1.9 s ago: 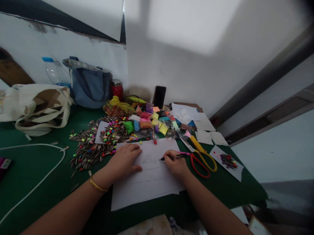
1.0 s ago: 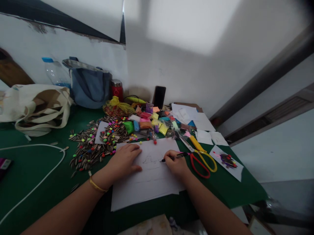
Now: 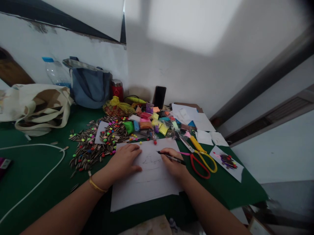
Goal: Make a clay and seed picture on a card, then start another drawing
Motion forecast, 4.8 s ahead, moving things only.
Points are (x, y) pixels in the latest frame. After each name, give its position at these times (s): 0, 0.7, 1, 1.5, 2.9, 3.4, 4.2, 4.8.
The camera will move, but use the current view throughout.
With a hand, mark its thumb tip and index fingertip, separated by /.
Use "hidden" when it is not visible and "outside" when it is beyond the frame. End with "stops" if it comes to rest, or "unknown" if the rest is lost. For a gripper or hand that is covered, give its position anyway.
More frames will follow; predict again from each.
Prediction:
black pen: (172, 157) (164, 159) (165, 158) (166, 158) (168, 161) (170, 161) (168, 159) (169, 158)
right hand: (163, 155)/(160, 152) (158, 157)/(153, 156) (158, 157)/(154, 154) (160, 156)/(156, 154) (162, 159)/(157, 159) (163, 159)/(158, 160) (162, 157)/(158, 156) (163, 156)/(158, 154)

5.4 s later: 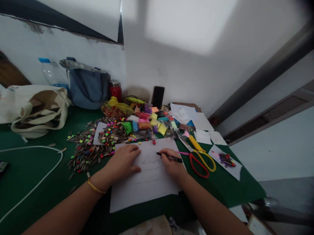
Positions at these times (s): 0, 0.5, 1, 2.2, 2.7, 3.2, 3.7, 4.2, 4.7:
right hand: (163, 155)/(159, 153) (163, 156)/(159, 154) (163, 157)/(158, 157) (163, 160)/(158, 160) (165, 160)/(160, 160) (164, 159)/(160, 158) (165, 157)/(160, 157) (164, 157)/(160, 156) (165, 155)/(161, 154)

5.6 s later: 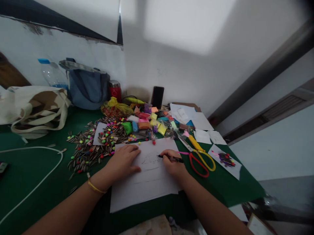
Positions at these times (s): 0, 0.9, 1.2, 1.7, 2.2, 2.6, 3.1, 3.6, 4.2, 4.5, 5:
right hand: (165, 156)/(161, 156) (167, 158)/(162, 159) (168, 158)/(163, 159) (167, 157)/(162, 157) (166, 156)/(162, 156) (167, 155)/(162, 155) (168, 155)/(164, 156) (169, 157)/(165, 158) (170, 155)/(166, 157) stops

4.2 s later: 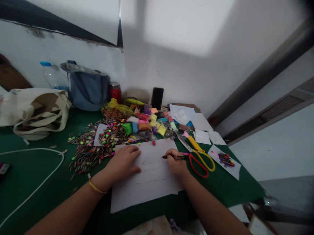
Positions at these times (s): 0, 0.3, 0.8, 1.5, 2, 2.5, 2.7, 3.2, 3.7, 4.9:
black pen: (175, 157) (176, 156) (176, 156) (175, 154) (170, 156) (169, 147) hidden hidden hidden hidden
small red clay lump: (154, 143) (154, 143) (154, 143) (154, 143) (154, 143) (154, 143) (154, 143) (154, 142) (160, 146) hidden
small clear plastic clay wrapper: hidden hidden hidden hidden (151, 136) (151, 136) (151, 136) (151, 136) (151, 136) (142, 141)
left hand: (139, 169)/(141, 153) (139, 169)/(141, 153) (139, 168)/(141, 153) (139, 169)/(141, 153) (138, 168)/(141, 153) (138, 168)/(141, 153) (138, 168)/(140, 153) (138, 167)/(140, 154) (136, 165)/(139, 152) (140, 153)/(139, 140)
right hand: (169, 156)/(165, 157) (171, 155)/(167, 156) (170, 155)/(166, 157) (169, 150)/(165, 147) (166, 154)/(162, 146) (173, 153)/(164, 149) (167, 151)/(161, 147) (156, 143)/(153, 141) (160, 146)/(159, 145) (145, 145)/(147, 147)

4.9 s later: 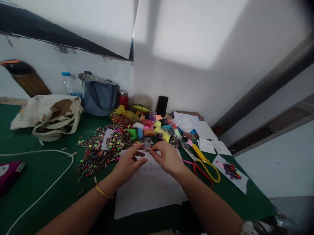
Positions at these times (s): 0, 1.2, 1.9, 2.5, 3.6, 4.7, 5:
small clear plastic clay wrapper: (148, 147) (148, 159) (148, 158) (148, 156) hidden hidden hidden
pink clay in clear bag: (190, 142) (190, 142) (190, 142) (190, 142) (154, 151) (155, 157) (151, 159)
left hand: (145, 158)/(145, 146) (147, 161)/(148, 158) (146, 159)/(149, 156) (146, 159)/(147, 153) (144, 155)/(144, 151) (148, 158)/(144, 157) (147, 157)/(143, 157)
right hand: (151, 151)/(152, 153) (151, 160)/(149, 159) (150, 162)/(148, 159) (150, 161)/(148, 156) (158, 153)/(156, 147) (154, 160)/(153, 157) (153, 161)/(154, 155)

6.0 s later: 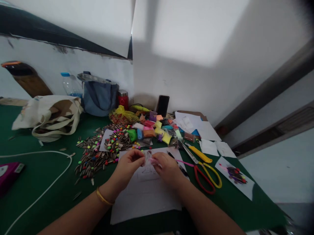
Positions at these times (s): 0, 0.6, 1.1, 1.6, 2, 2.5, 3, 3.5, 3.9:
left hand: (146, 159)/(143, 158) (147, 160)/(144, 159) (145, 162)/(148, 161) (147, 164)/(148, 163) (147, 163)/(151, 159) (149, 163)/(150, 162) (148, 163)/(150, 162) (145, 158)/(147, 153) (147, 161)/(144, 164)

